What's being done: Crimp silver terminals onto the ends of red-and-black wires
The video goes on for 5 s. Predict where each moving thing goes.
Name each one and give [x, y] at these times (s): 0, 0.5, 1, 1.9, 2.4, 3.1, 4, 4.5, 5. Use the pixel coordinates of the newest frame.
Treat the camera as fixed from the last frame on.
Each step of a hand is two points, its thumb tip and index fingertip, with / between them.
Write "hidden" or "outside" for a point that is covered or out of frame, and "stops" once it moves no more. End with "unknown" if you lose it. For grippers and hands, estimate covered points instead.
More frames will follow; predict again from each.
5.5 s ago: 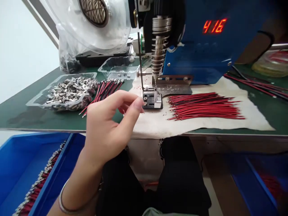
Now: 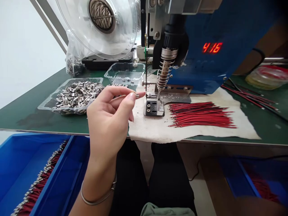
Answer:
small silver terminal: [137, 95] hidden hidden [151, 98] [156, 97] stops
red-and-black wire: hidden hidden hidden hidden hidden hidden [179, 102] [178, 96] [178, 97]
left hand: [135, 96]/[136, 98] [140, 98]/[143, 96] [142, 99]/[144, 94] [152, 96]/[152, 96] [157, 94]/[153, 98] [159, 93]/[155, 98] [159, 95]/[155, 99] stops

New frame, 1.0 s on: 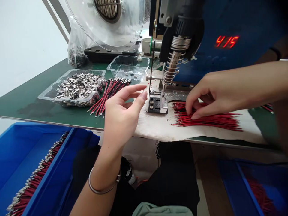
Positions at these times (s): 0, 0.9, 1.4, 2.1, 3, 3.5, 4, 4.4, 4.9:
small silver terminal: hidden [155, 93] [159, 92] stops
red-and-black wire: hidden hidden hidden hidden [184, 99] [184, 93] [183, 93] [184, 94] [182, 96]
left hand: [145, 94]/[148, 89] [156, 91]/[155, 91] [161, 89]/[157, 93] [163, 89]/[158, 94] [163, 90]/[158, 95] [164, 91]/[158, 96] [165, 91]/[159, 96] [163, 90]/[158, 96] [162, 90]/[158, 95]
right hand: [186, 98]/[198, 103] [184, 119]/[189, 120] [185, 118]/[186, 121] [182, 103]/[182, 107] [171, 99]/[176, 99] [173, 96]/[169, 100] [169, 96]/[172, 99] [170, 94]/[172, 100] [168, 98]/[169, 102]

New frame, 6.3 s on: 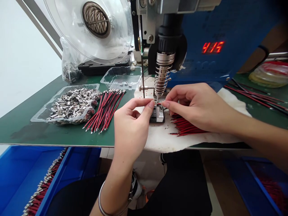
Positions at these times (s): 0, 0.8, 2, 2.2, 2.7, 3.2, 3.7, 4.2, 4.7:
right hand: [155, 105]/[166, 110] [152, 106]/[166, 110] [152, 106]/[165, 111] [152, 106]/[165, 110] [152, 105]/[165, 110] [152, 105]/[165, 110] [153, 106]/[164, 110] [152, 108]/[165, 110] [161, 108]/[161, 108]

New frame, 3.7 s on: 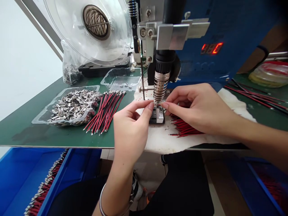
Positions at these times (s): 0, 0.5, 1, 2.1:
right hand: [153, 107]/[165, 111] [152, 109]/[165, 111] [161, 109]/[161, 109] [165, 107]/[165, 114]

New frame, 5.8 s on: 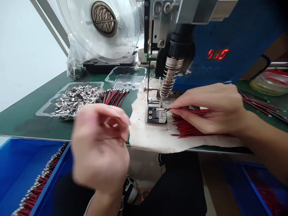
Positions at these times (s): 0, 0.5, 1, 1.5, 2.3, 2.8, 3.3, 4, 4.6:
small silver terminal: [160, 110] [167, 109] [164, 111] [165, 109] [163, 116] hidden hidden hidden hidden
red-and-black wire: [182, 109] [191, 119] [187, 124] [190, 131] [199, 135] [104, 135] hidden hidden hidden
left hand: [113, 110]/[134, 123] [189, 120]/[194, 143] [196, 128]/[192, 152] [202, 136]/[205, 130] [200, 138]/[199, 148] [115, 108]/[106, 126] [111, 92]/[100, 105] [84, 103]/[80, 102] [76, 95]/[68, 99]
right hand: [175, 109]/[172, 117] [181, 119]/[168, 122] [178, 119]/[174, 125] [175, 119]/[176, 127] [173, 120]/[177, 126] [186, 114]/[184, 114] [185, 113]/[185, 112] stops

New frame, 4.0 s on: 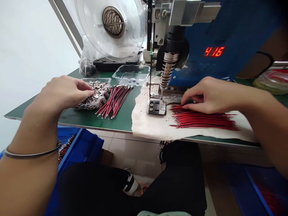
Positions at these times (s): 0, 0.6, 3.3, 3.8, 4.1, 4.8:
small silver terminal: hidden hidden hidden hidden [148, 87] [159, 95]
red-and-black wire: hidden hidden [182, 94] [179, 95] [178, 98] [177, 97]
left hand: [93, 95]/[90, 95] [88, 88]/[81, 91] unknown
right hand: [184, 105]/[184, 109] [184, 105]/[185, 108] [171, 99]/[169, 102] [168, 99]/[167, 103] [165, 98]/[169, 103] [159, 98]/[168, 104]

